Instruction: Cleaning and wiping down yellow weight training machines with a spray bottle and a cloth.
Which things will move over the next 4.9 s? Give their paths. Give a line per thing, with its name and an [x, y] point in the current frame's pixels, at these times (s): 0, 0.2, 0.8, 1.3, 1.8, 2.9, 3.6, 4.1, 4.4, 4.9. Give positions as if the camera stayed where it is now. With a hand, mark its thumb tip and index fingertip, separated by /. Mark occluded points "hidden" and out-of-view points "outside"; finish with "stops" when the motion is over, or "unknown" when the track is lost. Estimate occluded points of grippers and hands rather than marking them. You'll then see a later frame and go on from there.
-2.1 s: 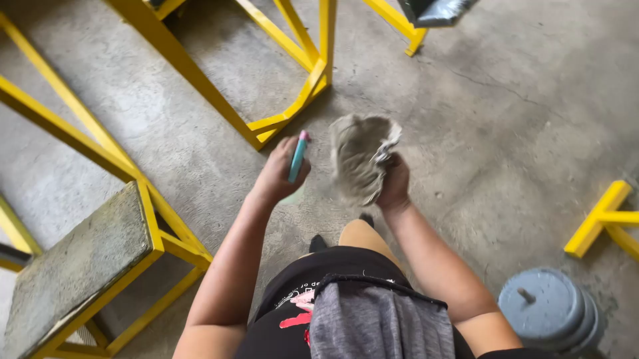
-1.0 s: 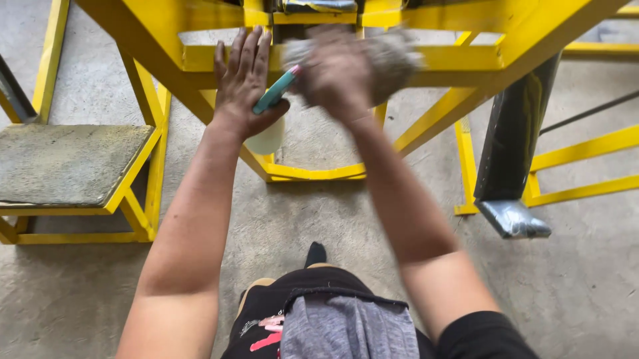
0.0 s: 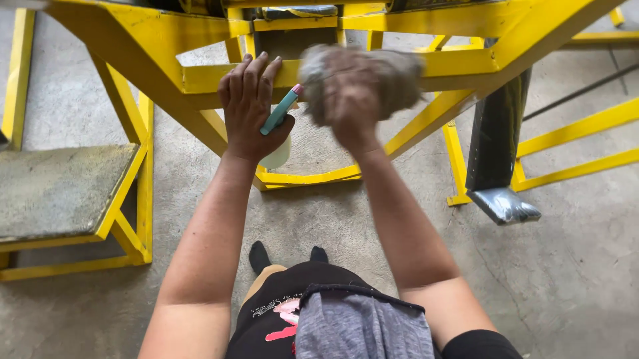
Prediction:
spray bottle with teal trigger head: [278, 128] [270, 128] [267, 129] [263, 129] [217, 156] [367, 122] [427, 107] [428, 105] [427, 104] [436, 97]
grey cleaning cloth: [361, 82] [351, 85] [340, 87] [456, 78] [369, 72] [474, 68] [567, 30] [442, 116] [587, 42] [450, 116]
left hand: [291, 107]/[277, 61] [286, 109]/[273, 62] [278, 112]/[267, 65] [272, 115]/[264, 64] [218, 146]/[213, 98] [381, 108]/[398, 76] [443, 101]/[461, 46] [445, 98]/[462, 37] [441, 95]/[460, 39] [443, 102]/[455, 41]
right hand: [331, 83]/[333, 57] [326, 94]/[318, 76] [318, 87]/[321, 65] [436, 63]/[438, 44] [321, 53]/[338, 64] [448, 83]/[461, 51] [612, 27]/[583, 14] [466, 106]/[467, 91] [557, 39]/[603, 21] [486, 101]/[484, 86]

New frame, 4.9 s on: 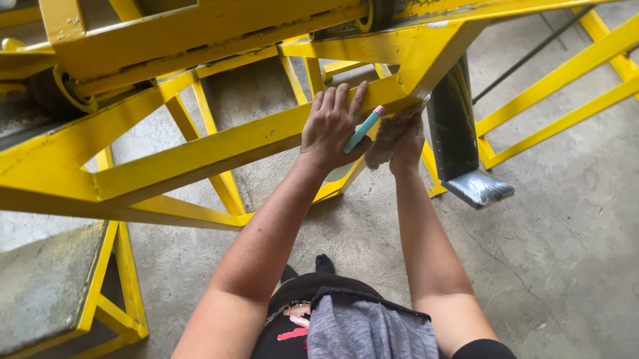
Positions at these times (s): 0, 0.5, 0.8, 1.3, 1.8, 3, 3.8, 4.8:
spray bottle with teal trigger head: [359, 135] [352, 141] [353, 149] [365, 150] [381, 144] [385, 147] [443, 118] [443, 113]
grey cleaning cloth: [389, 136] [529, 35] [501, 49] [573, 1] [452, 66] [443, 85] [489, 12] [426, 18]
left hand: [368, 137]/[360, 81] [365, 138]/[362, 81] [368, 142]/[366, 87] [375, 132]/[368, 82] [393, 125]/[371, 75] [390, 130]/[379, 80] [439, 98]/[422, 85] [431, 100]/[419, 81]
right hand: [417, 117]/[413, 101] outside [544, 32]/[513, 7] [510, 26]/[481, 7] [464, 51]/[442, 34] [479, 70]/[453, 43] [506, 11]/outside [433, 27]/outside

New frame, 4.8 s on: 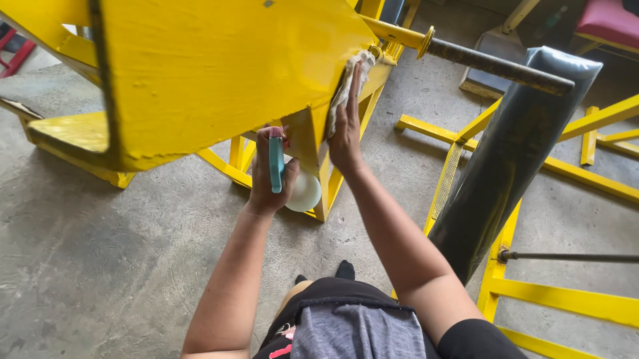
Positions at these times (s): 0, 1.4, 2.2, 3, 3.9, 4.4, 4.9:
spray bottle with teal trigger head: [292, 177] [304, 171] [316, 183] [310, 190] [315, 182] [316, 185] [376, 189]
grey cleaning cloth: [346, 90] [364, 99] [363, 57] [352, 56] [376, 61] [387, 75] [397, 96]
left hand: [294, 159]/[280, 131] [306, 160]/[284, 131] [314, 167]/[291, 139] [311, 168]/[292, 148] [313, 166]/[290, 146] [310, 166]/[292, 147] [374, 174]/[363, 157]
right hand: [342, 101]/[360, 64] [372, 84]/[378, 66] [359, 98]/[355, 57] [368, 9]/[332, 3] [383, 46]/[371, 47] [394, 52]/[385, 50] [425, 68]/[409, 73]

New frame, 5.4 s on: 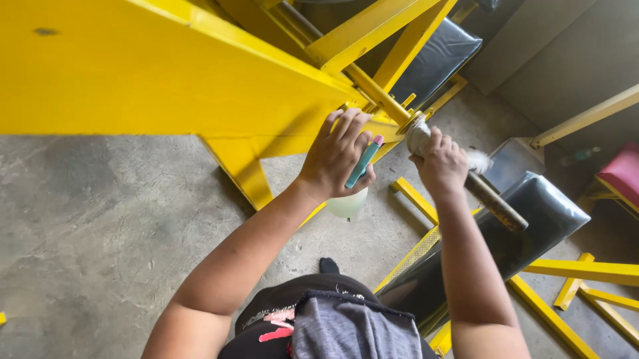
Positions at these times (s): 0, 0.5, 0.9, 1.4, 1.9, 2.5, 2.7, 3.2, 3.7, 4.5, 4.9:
spray bottle with teal trigger head: [353, 182] [358, 142] [359, 138] [358, 140] [360, 135] [362, 134] [361, 134] [363, 132] [365, 127] [361, 136] [362, 135]
grey cleaning cloth: [439, 150] [420, 164] [440, 145] [500, 208] [415, 148] [444, 122] [492, 84] [367, 91] [370, 85] [376, 74] [453, 27]
left hand: [375, 166]/[367, 135] [370, 124]/[355, 97] [373, 119]/[358, 102] [373, 115]/[356, 104] [373, 113]/[356, 97] [375, 113]/[357, 95] [372, 113]/[358, 94] [368, 108]/[357, 92] [367, 108]/[356, 95] [373, 114]/[356, 98] [374, 117]/[364, 97]
right hand: [409, 159]/[436, 130] [408, 151]/[419, 153] [421, 151]/[436, 135] [467, 202]/[497, 197] [421, 117]/[425, 140] [459, 126]/[437, 132] [494, 99]/[469, 92] [370, 97]/[371, 91] [331, 73]/[325, 64] [375, 104]/[370, 84] [472, 23]/[452, 17]

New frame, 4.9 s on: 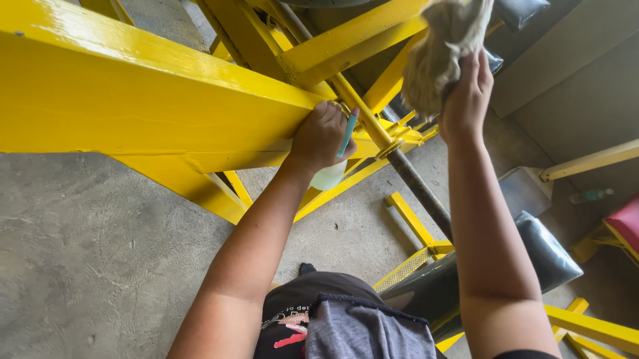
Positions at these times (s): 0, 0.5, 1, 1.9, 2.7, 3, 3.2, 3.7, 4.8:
spray bottle with teal trigger head: [335, 156] [334, 156] [340, 152] [337, 156] [334, 162] [348, 150] [371, 127] [408, 52] [401, 55]
grey cleaning cloth: [444, 52] [362, 36] outside [386, 28] [379, 33] [426, 9] outside outside [409, 86]
left hand: [350, 137]/[342, 114] [346, 140]/[345, 118] [351, 139]/[349, 108] [351, 145]/[345, 114] [352, 150]/[340, 114] [359, 136]/[344, 127] [386, 108]/[367, 106] [429, 16]/[415, 20] [413, 37]/[404, 13]
right hand: [465, 51]/[445, 40] [348, 54]/[340, 31] outside [355, 35]/[369, 13] [349, 26]/[374, 7] outside outside outside [360, 78]/[370, 57]

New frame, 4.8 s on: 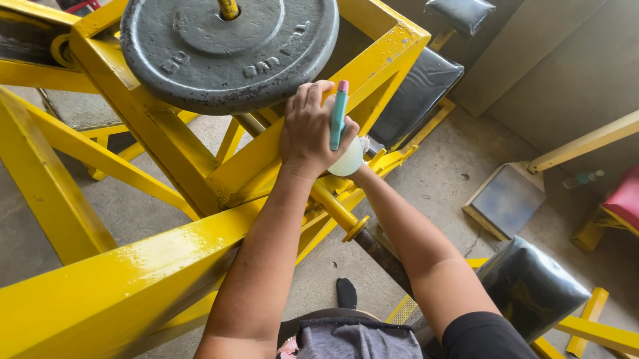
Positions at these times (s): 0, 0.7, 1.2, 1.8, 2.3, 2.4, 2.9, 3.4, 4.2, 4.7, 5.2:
spray bottle with teal trigger head: [342, 138] [347, 127] [344, 140] [347, 136] [349, 131] [349, 128] [349, 135] [344, 152] [312, 162] [311, 150] [284, 164]
grey cleaning cloth: [365, 146] [333, 180] [352, 169] [391, 168] [360, 179] [360, 180] [362, 183] [377, 160] [324, 148] [325, 173] [334, 186]
left hand: [350, 120]/[336, 95] [352, 114]/[337, 104] [352, 123]/[336, 101] [352, 122]/[337, 102] [353, 115]/[337, 103] [354, 114]/[338, 104] [355, 117]/[342, 104] [355, 129]/[343, 95] [320, 144]/[298, 132] [332, 156]/[290, 119] [288, 112]/[270, 115]
right hand: [313, 147]/[319, 123] [334, 170]/[324, 164] [335, 186]/[330, 184] [397, 172]/[386, 171] [354, 176]/[357, 169] [356, 179]/[353, 178] [363, 165]/[362, 172] [388, 148]/[378, 150] [321, 195]/[315, 144] [310, 201]/[314, 145] [335, 165]/[315, 140]

